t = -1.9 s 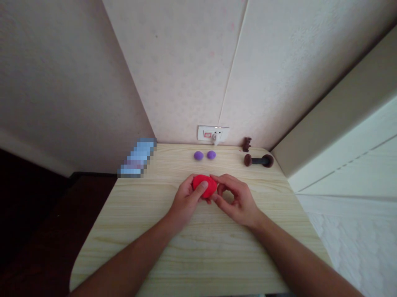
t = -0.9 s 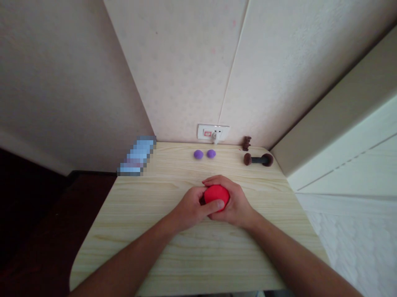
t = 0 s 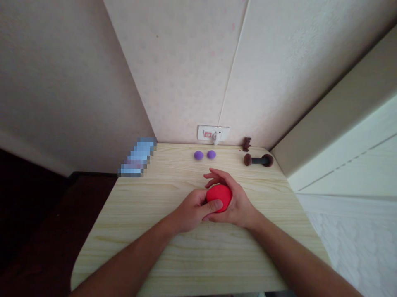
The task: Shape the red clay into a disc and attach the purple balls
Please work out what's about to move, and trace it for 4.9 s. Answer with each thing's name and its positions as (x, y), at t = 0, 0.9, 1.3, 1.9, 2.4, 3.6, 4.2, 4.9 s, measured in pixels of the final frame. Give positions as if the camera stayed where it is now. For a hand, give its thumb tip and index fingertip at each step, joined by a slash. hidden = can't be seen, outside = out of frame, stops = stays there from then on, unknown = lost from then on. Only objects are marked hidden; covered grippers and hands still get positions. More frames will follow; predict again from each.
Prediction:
left hand: (225, 203)/(217, 211) (221, 194)/(215, 207) (221, 195)/(216, 206) (221, 194)/(215, 207) (209, 184)/(214, 195) (218, 192)/(213, 204) (214, 191)/(213, 200) (213, 190)/(212, 199)
right hand: (206, 223)/(211, 170) (206, 217)/(206, 191) (204, 220)/(204, 190) (204, 223)/(204, 191) (209, 206)/(213, 185) (206, 212)/(206, 187) (207, 215)/(205, 177) (207, 214)/(205, 180)

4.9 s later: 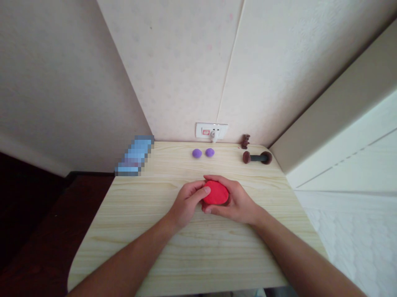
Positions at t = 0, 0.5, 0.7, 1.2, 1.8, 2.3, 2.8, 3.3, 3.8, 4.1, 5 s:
red clay disc: (215, 193) (216, 193) (217, 200) (216, 193) (211, 187) (210, 185) (212, 186) (209, 184) (205, 181) (210, 188) (208, 191)
left hand: (211, 188)/(211, 197) (212, 189)/(211, 197) (216, 192)/(213, 201) (222, 197)/(217, 189) (214, 188)/(211, 187) (213, 186)/(210, 185) (217, 189)/(212, 185) (211, 184)/(212, 179) (206, 178)/(209, 180) (211, 186)/(213, 184) (207, 180)/(212, 186)
right hand: (206, 213)/(204, 179) (207, 218)/(207, 178) (206, 227)/(201, 182) (204, 215)/(203, 178) (206, 207)/(211, 166) (208, 199)/(212, 166) (218, 178)/(212, 178) (220, 178)/(214, 172) (209, 194)/(208, 172) (206, 208)/(209, 170) (203, 211)/(205, 177)

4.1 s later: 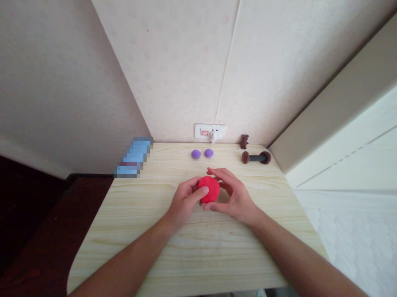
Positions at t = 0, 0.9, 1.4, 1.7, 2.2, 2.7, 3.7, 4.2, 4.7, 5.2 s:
left hand: (210, 187)/(212, 185) (206, 181)/(211, 186) (205, 181)/(211, 183) (212, 188)/(213, 180) (215, 191)/(216, 190) (212, 187)/(213, 187) (214, 190)/(213, 192) (200, 177)/(209, 184) (203, 179)/(209, 184) (206, 181)/(208, 184)
right hand: (205, 209)/(208, 171) (202, 212)/(204, 178) (202, 215)/(204, 177) (205, 204)/(208, 176) (205, 208)/(210, 178) (214, 185)/(213, 187) (212, 185)/(214, 188) (211, 185)/(208, 182) (214, 182)/(210, 183) (215, 182)/(212, 181)

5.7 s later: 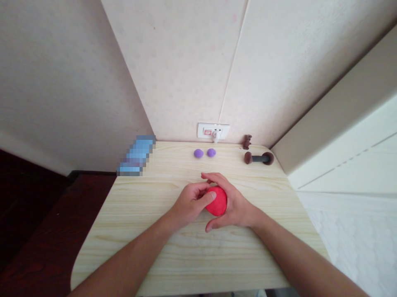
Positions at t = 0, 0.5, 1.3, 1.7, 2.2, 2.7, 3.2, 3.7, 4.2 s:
red clay disc: (216, 201) (222, 191) (221, 196) (221, 191) (216, 193) (220, 196) (221, 194) (219, 196) (219, 198)
left hand: (220, 194)/(218, 200) (223, 200)/(219, 206) (220, 201)/(216, 208) (219, 190)/(218, 196) (216, 188)/(217, 193) (220, 193)/(220, 196) (219, 193)/(215, 202) (215, 189)/(213, 199) (217, 191)/(211, 201)
right hand: (207, 232)/(203, 176) (209, 204)/(213, 183) (211, 210)/(208, 186) (208, 207)/(211, 181) (206, 211)/(207, 175) (209, 207)/(207, 187) (210, 205)/(211, 187) (208, 216)/(212, 183) (207, 217)/(206, 179)

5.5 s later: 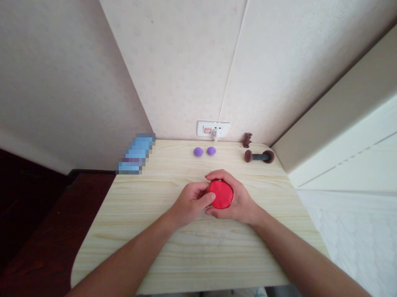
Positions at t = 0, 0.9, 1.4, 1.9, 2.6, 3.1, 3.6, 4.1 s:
red clay disc: (220, 195) (219, 190) (217, 187) (212, 186) stops
left hand: (218, 195)/(212, 202) (220, 194)/(215, 202) (217, 190)/(215, 196) (214, 182)/(215, 186) (214, 183)/(217, 181) stops
right hand: (208, 214)/(209, 179) (208, 206)/(208, 179) (207, 205)/(213, 174) (207, 202)/(212, 175) (216, 186)/(215, 179) stops

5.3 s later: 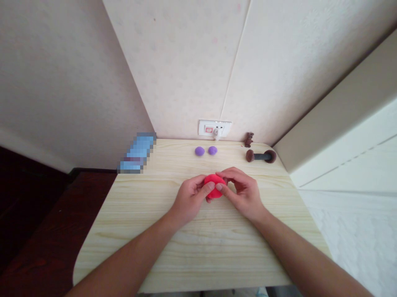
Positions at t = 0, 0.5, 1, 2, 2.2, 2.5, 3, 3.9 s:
red clay disc: (215, 186) (213, 185) (213, 186) (214, 186) (214, 185) (214, 186) (210, 183) (208, 197)
left hand: (216, 182)/(219, 184) (215, 181)/(218, 184) (216, 182)/(219, 184) (216, 181)/(218, 183) (216, 182)/(218, 182) (214, 180)/(217, 184) (209, 177)/(214, 181) (212, 189)/(210, 199)
right hand: (218, 186)/(216, 176) (217, 186)/(214, 174) (219, 182)/(216, 174) (218, 185)/(214, 174) (218, 186)/(214, 174) (215, 191)/(212, 173) (212, 198)/(211, 171) (215, 205)/(211, 186)

